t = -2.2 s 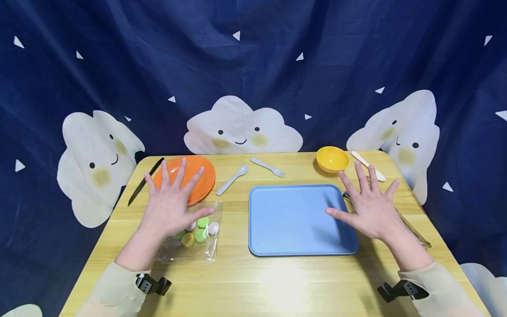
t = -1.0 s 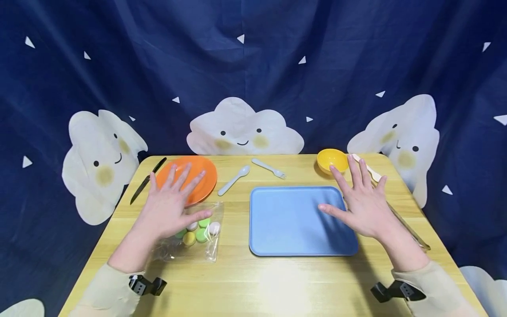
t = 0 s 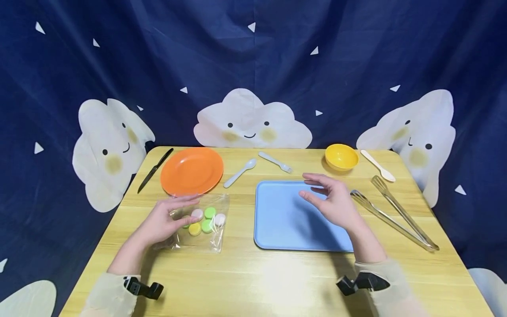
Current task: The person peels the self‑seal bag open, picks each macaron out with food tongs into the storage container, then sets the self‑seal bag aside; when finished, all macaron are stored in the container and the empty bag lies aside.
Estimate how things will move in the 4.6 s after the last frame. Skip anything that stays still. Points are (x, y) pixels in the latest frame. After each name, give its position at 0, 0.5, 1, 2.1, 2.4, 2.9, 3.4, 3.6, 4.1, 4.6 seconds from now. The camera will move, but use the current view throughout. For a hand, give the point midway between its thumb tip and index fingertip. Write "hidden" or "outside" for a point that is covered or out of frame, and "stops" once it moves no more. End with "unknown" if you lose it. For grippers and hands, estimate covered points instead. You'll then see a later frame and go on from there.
left hand: (197, 212) (195, 226) stops
right hand: (301, 185) (267, 200) (237, 215) (210, 250) (210, 249) (219, 238) (220, 240) (215, 240) (224, 235) (217, 230)

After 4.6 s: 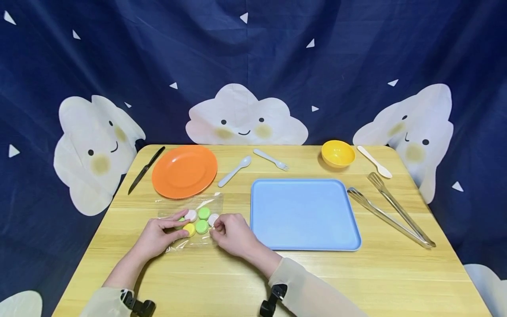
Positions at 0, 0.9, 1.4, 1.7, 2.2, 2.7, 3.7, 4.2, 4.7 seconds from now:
left hand: (187, 229) (187, 230) (187, 230) (187, 230) (187, 230) (187, 230) (187, 229) (184, 224) (174, 225)
right hand: (211, 232) (212, 226) (223, 223) (219, 219) (223, 218) (217, 212) (228, 205) (225, 219) (226, 223)

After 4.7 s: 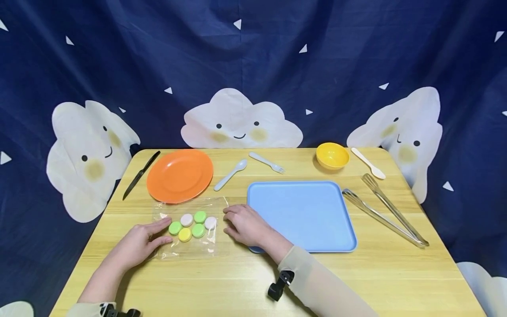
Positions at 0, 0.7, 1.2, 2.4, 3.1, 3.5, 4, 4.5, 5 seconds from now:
metal food tongs: (388, 214) (388, 214) (388, 214) (388, 214) (388, 214) (388, 214) (387, 213) (386, 208) (363, 195)
right hand: (222, 226) (223, 225) (241, 216) (320, 192) (378, 196) (389, 204) (387, 213) (385, 214) (366, 208)

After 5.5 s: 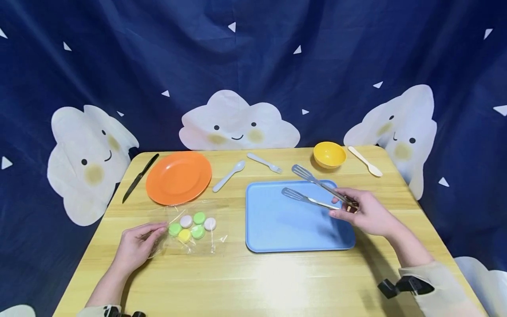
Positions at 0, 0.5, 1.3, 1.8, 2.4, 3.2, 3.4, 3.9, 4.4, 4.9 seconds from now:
metal food tongs: (323, 194) (288, 204) (257, 219) (247, 220) (238, 222) (246, 219) (254, 214) (280, 204) (296, 200) (298, 199)
pale pink macaron: (210, 224) (210, 224) (210, 224) (210, 224) (210, 224) (217, 219) (225, 215) (251, 200) (269, 194) (272, 194)
right hand: (330, 205) (298, 215) (265, 224) (254, 224) (247, 226) (254, 221) (263, 218) (289, 209) (306, 204) (306, 204)

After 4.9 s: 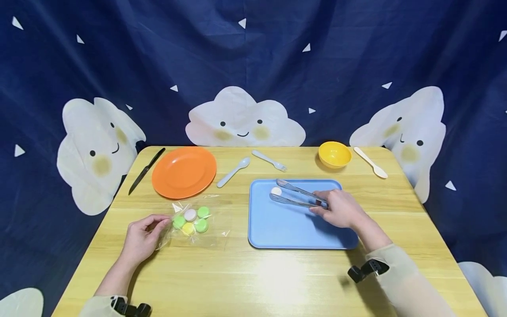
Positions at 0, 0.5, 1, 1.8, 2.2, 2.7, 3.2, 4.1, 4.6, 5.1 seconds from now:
metal food tongs: (302, 197) (274, 210) (253, 217) (233, 211) (230, 213) (240, 214) (266, 208) (320, 196) (325, 199) (305, 203)
green macaron: (203, 211) (203, 211) (203, 211) (203, 211) (203, 212) (213, 212) (239, 205) (294, 187) (298, 192) (298, 192)
right hand: (310, 203) (283, 215) (260, 220) (242, 217) (240, 221) (251, 221) (276, 214) (332, 208) (332, 207) (316, 214)

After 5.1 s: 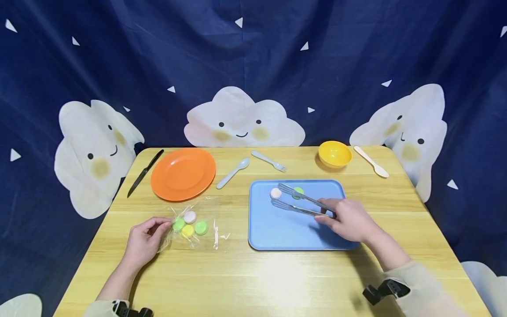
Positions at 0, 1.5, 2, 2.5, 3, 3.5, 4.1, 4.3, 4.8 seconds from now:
metal food tongs: (305, 203) (233, 220) (226, 226) (226, 227) (239, 221) (262, 214) (300, 202) (313, 199) (340, 199)
green macaron: (200, 227) (200, 227) (200, 227) (201, 227) (214, 222) (235, 212) (272, 196) (285, 191) (312, 189)
right hand: (316, 215) (244, 228) (238, 233) (241, 235) (250, 228) (272, 221) (312, 215) (327, 214) (348, 208)

